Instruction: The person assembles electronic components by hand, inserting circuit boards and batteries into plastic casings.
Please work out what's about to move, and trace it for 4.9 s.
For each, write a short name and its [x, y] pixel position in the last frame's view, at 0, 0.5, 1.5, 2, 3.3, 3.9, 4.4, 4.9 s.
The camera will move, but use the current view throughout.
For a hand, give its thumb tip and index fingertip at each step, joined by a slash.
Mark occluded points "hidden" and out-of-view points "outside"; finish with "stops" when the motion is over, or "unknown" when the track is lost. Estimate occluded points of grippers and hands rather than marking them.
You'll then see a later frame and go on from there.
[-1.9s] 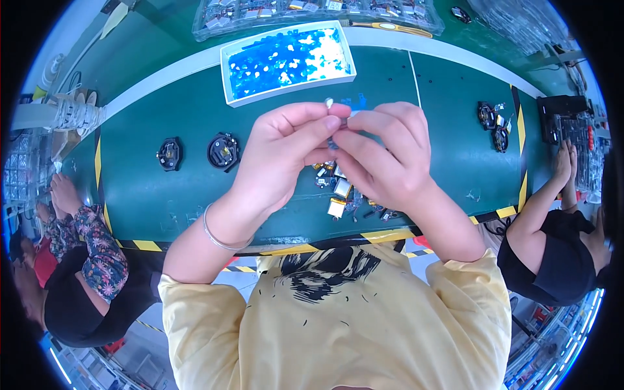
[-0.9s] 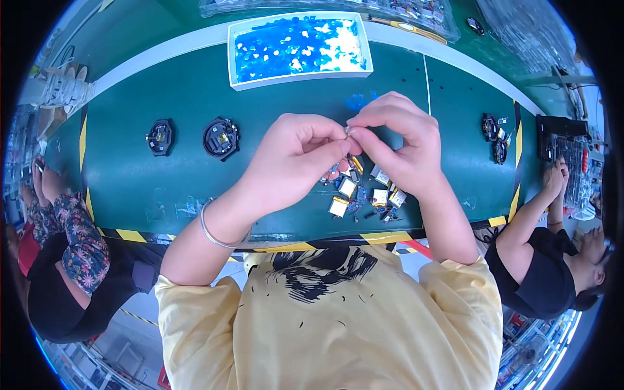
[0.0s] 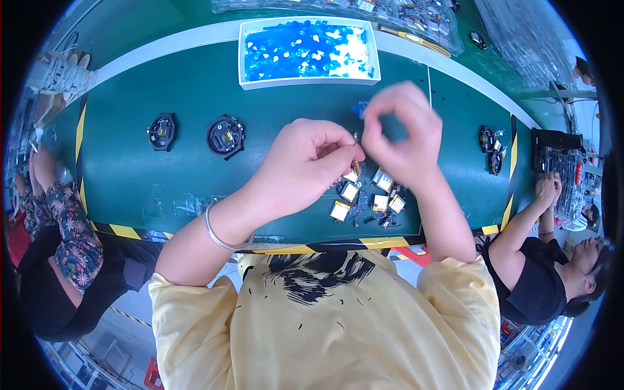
black round watch casing: [225, 136] [225, 136] [285, 159] [317, 118] [329, 125] [322, 127] [324, 139] [332, 126]
circuit board with wired battery: [356, 153] [356, 124] [377, 123] [373, 137] [362, 129] [360, 131] [366, 131] [360, 111]
left hand: [353, 151]/[360, 161] [338, 123]/[353, 114] [286, 168]/[319, 135] [323, 115]/[330, 96] [339, 128]/[345, 107] [335, 121]/[341, 114] [329, 128]/[338, 123] [337, 136]/[339, 116]
right hand: [373, 112]/[375, 109] [348, 138]/[352, 114] [367, 129]/[372, 120] [361, 143]/[367, 136] [350, 132]/[354, 132] [345, 136]/[355, 141] [351, 139]/[361, 139] [358, 134]/[362, 117]

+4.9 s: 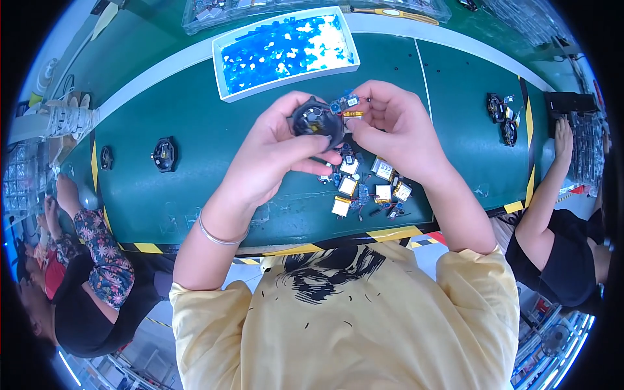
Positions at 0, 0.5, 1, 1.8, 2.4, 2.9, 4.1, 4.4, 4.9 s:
black round watch casing: [317, 125] [329, 155] [319, 166] [323, 166] [319, 147] [319, 152] [337, 137] stops
circuit board with wired battery: [345, 103] [332, 126] [311, 120] [309, 117] [293, 110] [311, 118] [346, 102] [342, 105] [340, 105]
left hand: [324, 133]/[325, 113] [347, 160]/[348, 138] [330, 134]/[341, 145] [335, 141]/[344, 141] [324, 128]/[329, 113] [340, 141]/[342, 125] [331, 136]/[344, 112] [331, 141]/[345, 116] [331, 146]/[340, 113]
right hand: [347, 128]/[349, 109] [361, 115]/[362, 104] [361, 147]/[349, 125] [352, 141]/[349, 118] [345, 135]/[338, 118] [373, 107]/[374, 102] [351, 135]/[359, 128] [349, 135]/[354, 130] [341, 134]/[360, 126]

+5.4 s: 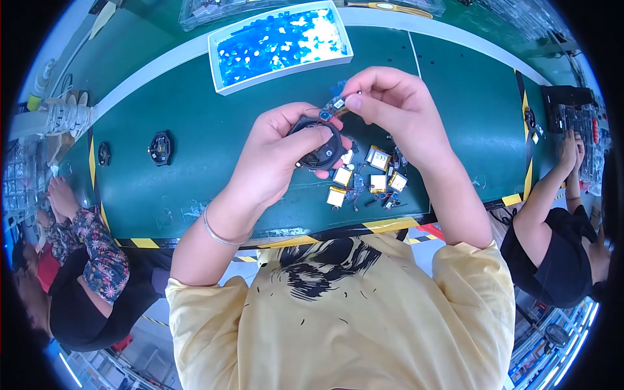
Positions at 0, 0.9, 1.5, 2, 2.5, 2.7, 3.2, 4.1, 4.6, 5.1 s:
black round watch casing: [316, 143] [528, 146] stops
black round watch casing: [161, 148] [161, 148] [161, 148] [161, 148] [161, 148] [161, 148] [161, 148] [177, 139] [283, 91] [311, 115]
circuit board with wired battery: [332, 107] [533, 142] stops
circuit board with wired battery: hidden [326, 137] [330, 130] [333, 129] [329, 116] [341, 119] [339, 135] [360, 116] [379, 108] [352, 110]
left hand: [327, 127]/[341, 122] [327, 146]/[320, 132] [328, 132]/[333, 127] [328, 132]/[331, 128] [319, 114]/[326, 111] [334, 111]/[341, 96] [337, 153]/[344, 124] [181, 151]/[170, 130] [282, 83]/[294, 74] [313, 113]/[323, 90]
right hand: [351, 101]/[343, 94] [372, 140]/[376, 130] [336, 120]/[334, 106] [339, 122]/[340, 112] [360, 69]/[346, 36] [350, 135]/[352, 91] [352, 137]/[343, 119] [357, 120]/[352, 103] [365, 120]/[369, 105] [340, 122]/[340, 109]

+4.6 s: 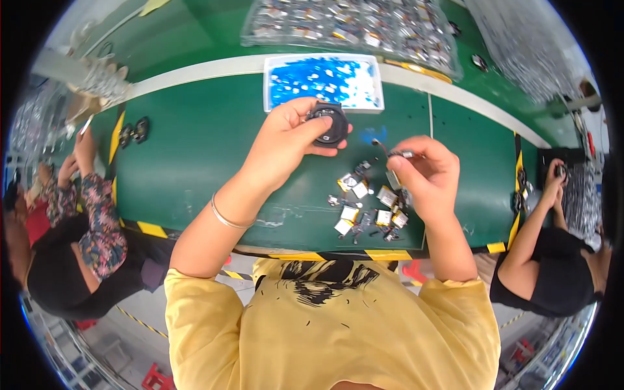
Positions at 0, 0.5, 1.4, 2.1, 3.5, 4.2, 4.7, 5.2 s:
black round watch casing: [327, 125] [344, 150] [346, 149] [347, 150] [338, 154] [340, 158] [342, 169] [327, 168]
circuit board with wired battery: [400, 155] [377, 152] [379, 148] [381, 146] [364, 143] [364, 144] [359, 155] [325, 138]
left hand: [328, 118]/[337, 113] [345, 148]/[357, 132] [353, 151]/[358, 131] [351, 154]/[358, 132] [336, 142]/[352, 137] [340, 147]/[354, 142] [359, 179]/[355, 170] [334, 146]/[341, 143]
right hand: [387, 162]/[392, 151] [366, 160]/[368, 149] [367, 154]/[369, 144] [367, 154]/[369, 145] [381, 156]/[380, 147] [380, 155]/[378, 143] [376, 155]/[375, 149] [352, 160]/[354, 155]

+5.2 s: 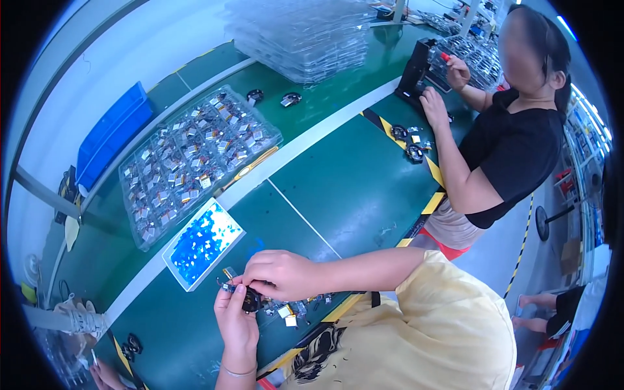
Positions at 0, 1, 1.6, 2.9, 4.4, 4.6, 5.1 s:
black round watch casing: [249, 298] [268, 287] [284, 271] [281, 272] [365, 163] stops
circuit board with wired battery: [228, 286] [238, 268] [268, 249] [269, 252] [366, 147] stops
circuit board with wired battery: hidden hidden hidden hidden [263, 270] [253, 276] [266, 291]
left hand: [239, 284]/[241, 277] [235, 282]/[238, 281] [252, 288]/[250, 268] [251, 287]/[248, 267] [256, 287]/[257, 281] [256, 283]/[255, 272] [263, 288]/[272, 285]
right hand: [254, 284]/[250, 281] [272, 239]/[262, 240] [264, 274]/[259, 267] [257, 277]/[255, 276] [274, 272]/[270, 265] [264, 280]/[262, 275] [260, 278]/[253, 276]

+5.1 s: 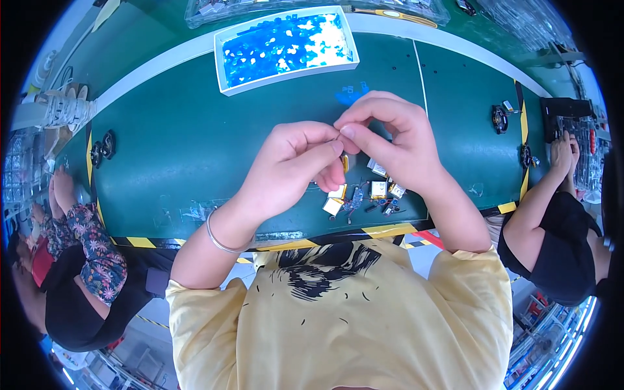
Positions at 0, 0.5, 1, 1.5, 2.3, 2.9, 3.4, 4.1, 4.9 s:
circuit board with wired battery: [342, 151] [344, 149] [344, 140] [332, 131] [328, 109] [391, 92] [398, 116] [365, 167] [426, 118]
right hand: [348, 130]/[341, 121] [340, 122]/[331, 121] [354, 115]/[358, 109] [344, 122]/[345, 112] [332, 128]/[342, 110] [408, 110]/[413, 96] [408, 131]/[420, 113] [386, 172]/[387, 158] [428, 118]/[417, 107]

